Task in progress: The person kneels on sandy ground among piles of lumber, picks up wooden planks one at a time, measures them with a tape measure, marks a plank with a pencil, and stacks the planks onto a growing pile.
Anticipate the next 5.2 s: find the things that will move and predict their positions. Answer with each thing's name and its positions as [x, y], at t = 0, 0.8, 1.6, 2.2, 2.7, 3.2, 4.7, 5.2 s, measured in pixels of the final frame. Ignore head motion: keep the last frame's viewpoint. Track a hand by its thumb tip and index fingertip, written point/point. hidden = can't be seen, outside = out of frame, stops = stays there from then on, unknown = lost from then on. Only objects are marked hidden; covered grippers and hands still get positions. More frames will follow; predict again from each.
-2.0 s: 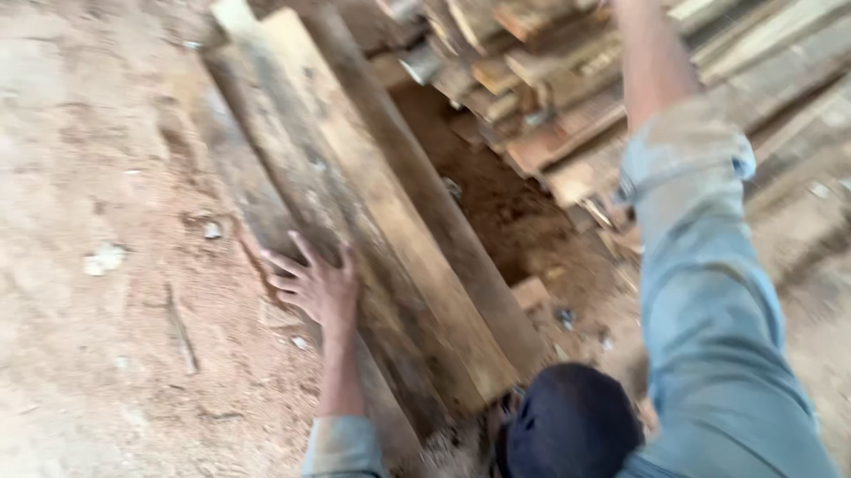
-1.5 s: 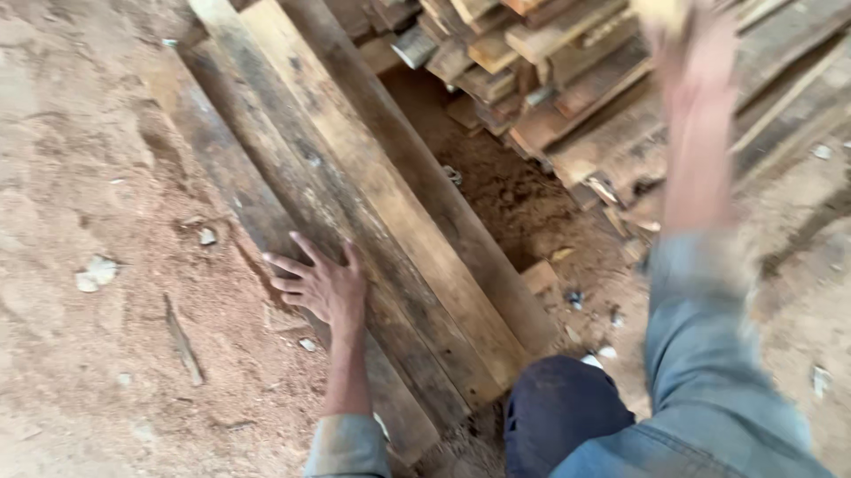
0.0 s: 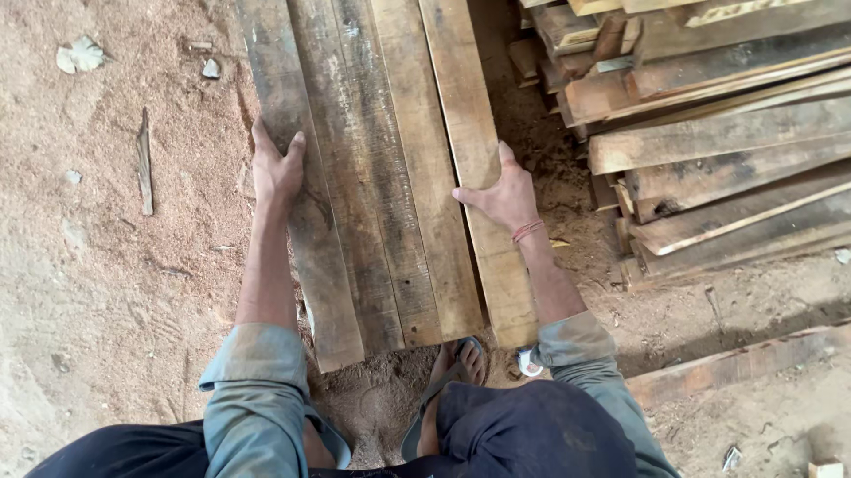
dark gray weathered plank: [293, 139] [308, 197] [309, 221] [311, 230] stops
light yellow plank: [468, 126] [474, 182] [463, 181] [485, 224] stops
white tape measure: [529, 361] [529, 361] [529, 361] [529, 361] [545, 362] [486, 268] [553, 218] [551, 303]
left hand: [300, 132]/[253, 108] [305, 167]/[270, 132] [314, 174]/[269, 141] [297, 175]/[271, 161] [330, 191]/[334, 166] [435, 253]/[433, 250] unknown
right hand: [455, 195]/[506, 142] [463, 276]/[511, 208] [481, 341]/[522, 268] [505, 342]/[531, 289] [539, 361]/[541, 341] [463, 278]/[475, 222] [539, 218]/[548, 218] [537, 299]/[544, 298]

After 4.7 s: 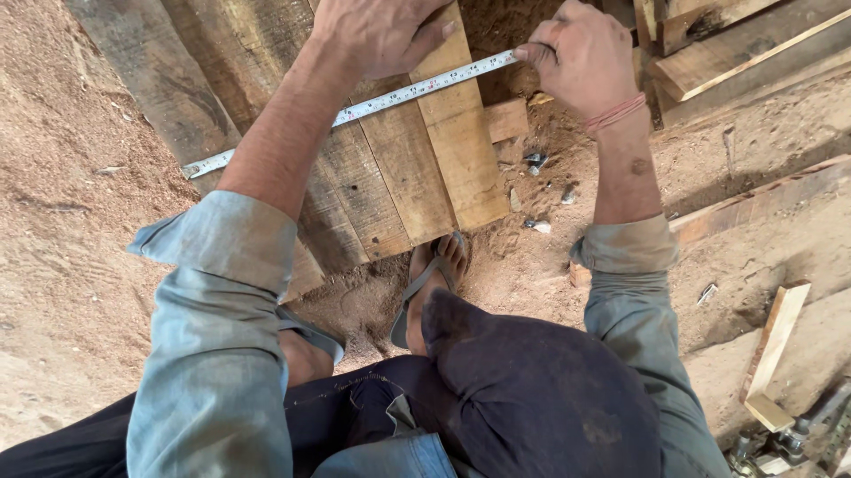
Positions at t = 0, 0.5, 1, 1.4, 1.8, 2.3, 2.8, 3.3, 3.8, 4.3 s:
saw-marked plank with a hole: [339, 159] [339, 159] [339, 159] [339, 159] [279, 90] [423, 69] [705, 155] [624, 67] [646, 58] [680, 54]
white tape measure: [543, 53] [538, 171] [517, 234] [522, 242] [527, 252] stops
brown plank with pale edge: [751, 46] [751, 46] [751, 46] [751, 46] [751, 46] [751, 46] [751, 46] [726, 59] [772, 169] [766, 125]
right hand: [523, 54]/[536, 52] [521, 167]/[530, 165] [500, 235]/[508, 221] [500, 216]/[515, 205] [365, 154]/[350, 124] [352, 224]/[362, 118] [526, 208]/[559, 144] [679, 68]/[705, 66] [686, 216]/[682, 208] [695, 125]/[719, 141]

